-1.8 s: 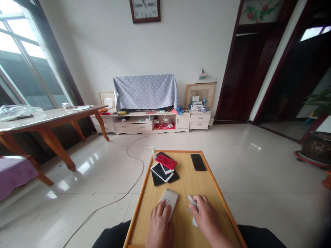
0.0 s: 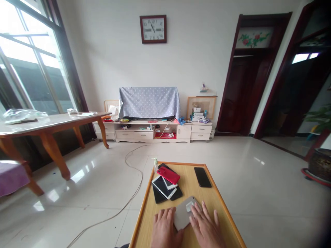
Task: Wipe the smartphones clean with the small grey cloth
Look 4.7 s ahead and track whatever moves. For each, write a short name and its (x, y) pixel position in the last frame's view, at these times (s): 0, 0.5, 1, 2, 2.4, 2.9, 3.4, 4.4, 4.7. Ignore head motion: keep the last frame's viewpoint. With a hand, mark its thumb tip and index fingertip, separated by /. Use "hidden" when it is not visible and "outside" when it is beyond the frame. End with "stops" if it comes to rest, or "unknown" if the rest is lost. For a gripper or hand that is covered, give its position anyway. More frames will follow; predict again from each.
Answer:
small grey cloth: (190, 207) (188, 200) (179, 209) (183, 207) (178, 216) (187, 213) (189, 202) (190, 205) (186, 212)
left hand: (178, 231)/(176, 210) (176, 227)/(173, 204) (176, 223)/(173, 204) (178, 223)/(173, 203) (177, 223)/(173, 204) (178, 225)/(175, 207) (177, 228)/(174, 209) (177, 232)/(173, 214) (179, 232)/(175, 214)
right hand: (189, 222)/(186, 209) (187, 215)/(185, 203) (183, 214)/(179, 204) (187, 214)/(183, 203) (184, 221)/(179, 210) (189, 226)/(186, 213) (186, 216)/(184, 206) (191, 219)/(189, 208) (188, 226)/(184, 216)

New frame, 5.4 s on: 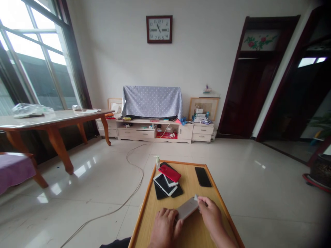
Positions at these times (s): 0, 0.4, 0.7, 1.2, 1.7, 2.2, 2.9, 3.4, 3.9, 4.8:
silver-backed white smartphone: (187, 209) (188, 214) (187, 218) (185, 230) (183, 238) (183, 238) (188, 235) (184, 239) (182, 246) outside
small grey cloth: (197, 198) (197, 202) (198, 209) (194, 226) (195, 232) (197, 230) (173, 247) (186, 236) (188, 234) outside
left hand: (181, 221)/(180, 218) (178, 229)/(182, 218) (176, 235)/(180, 223) (175, 242)/(181, 229) (174, 246)/(179, 237) outside/(181, 240) outside/(179, 242) outside/(181, 243) (188, 246)/outside outside
right hand: (200, 200)/(197, 199) (201, 202)/(197, 201) (202, 210)/(198, 208) (195, 225)/(193, 226) (197, 226)/(192, 228) (198, 225)/(193, 225) (177, 241)/(175, 244) (188, 230)/(186, 234) (189, 230)/(184, 226) outside/(206, 245)

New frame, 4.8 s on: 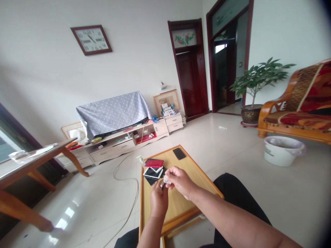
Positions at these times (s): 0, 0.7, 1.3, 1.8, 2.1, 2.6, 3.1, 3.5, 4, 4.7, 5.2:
silver-backed white smartphone: (163, 186) (164, 184) (165, 182) (168, 187) (169, 191) (171, 192) (170, 176) (168, 176) (169, 173) (168, 178) (169, 178)
small grey cloth: (167, 180) (164, 177) (167, 169) (160, 184) (168, 172) (171, 173) (179, 164) (175, 154) (162, 183) (175, 160) (174, 162)
right hand: (166, 176)/(167, 176) (164, 175)/(166, 178) (165, 172)/(166, 176) (163, 179)/(163, 181) (167, 170)/(168, 172) (169, 174)/(170, 175) (179, 161)/(180, 166) (178, 157)/(176, 157) (164, 182)/(163, 184) (173, 161)/(173, 165) (171, 165)/(173, 170)

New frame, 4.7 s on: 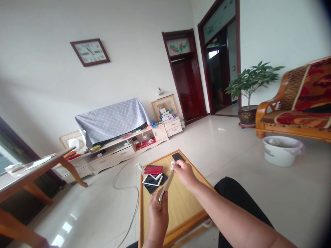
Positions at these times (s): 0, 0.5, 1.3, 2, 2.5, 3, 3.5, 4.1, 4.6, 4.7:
silver-backed white smartphone: (167, 185) (168, 185) (169, 183) (169, 191) (170, 191) (160, 188) (165, 199) (166, 198) (162, 196) (161, 197)
small grey cloth: (173, 165) (172, 168) (174, 165) (169, 181) (173, 179) (157, 190) (160, 187) (167, 184) (159, 185) (157, 185)
left hand: (168, 194)/(168, 187) (170, 190)/(170, 186) (170, 190)/(170, 184) (170, 191)/(170, 191) (163, 187)/(164, 185) (166, 190)/(167, 186) (164, 191)/(166, 190) (161, 188)/(162, 183) (158, 187)/(161, 183) (155, 187)/(158, 184)
right hand: (171, 167)/(172, 171) (169, 171)/(171, 176) (172, 168)/(172, 171) (171, 183)/(172, 185) (170, 181)/(173, 184) (163, 194)/(155, 185) (164, 190)/(157, 183) (169, 185)/(163, 175) (164, 192)/(157, 180) (164, 197)/(156, 186)

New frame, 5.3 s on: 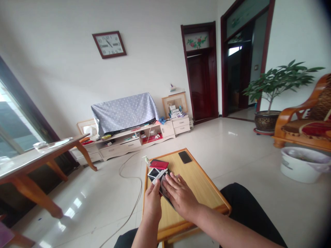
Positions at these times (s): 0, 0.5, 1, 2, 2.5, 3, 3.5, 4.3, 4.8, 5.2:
silver-backed white smartphone: (165, 192) (167, 192) (167, 193) (174, 188) (176, 187) (176, 177) (177, 171) stops
small grey cloth: (164, 183) (166, 184) (166, 186) hidden hidden (184, 170) (181, 163) (178, 168) stops

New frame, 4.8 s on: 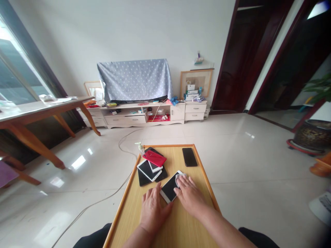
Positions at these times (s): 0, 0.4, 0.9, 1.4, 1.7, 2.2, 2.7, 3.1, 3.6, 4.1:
small grey cloth: (178, 178) (175, 181) (174, 175) (178, 172) (168, 184) (175, 175) (178, 175) (183, 179) (188, 181) (178, 183)
right hand: (174, 191)/(175, 180) (173, 193)/(171, 183) (173, 183)/(171, 175) (173, 183)/(174, 173) (168, 194)/(165, 182) (172, 185)/(171, 176) (175, 184)/(175, 173) (180, 191)/(179, 180) (184, 191)/(184, 181) (175, 194)/(175, 183)

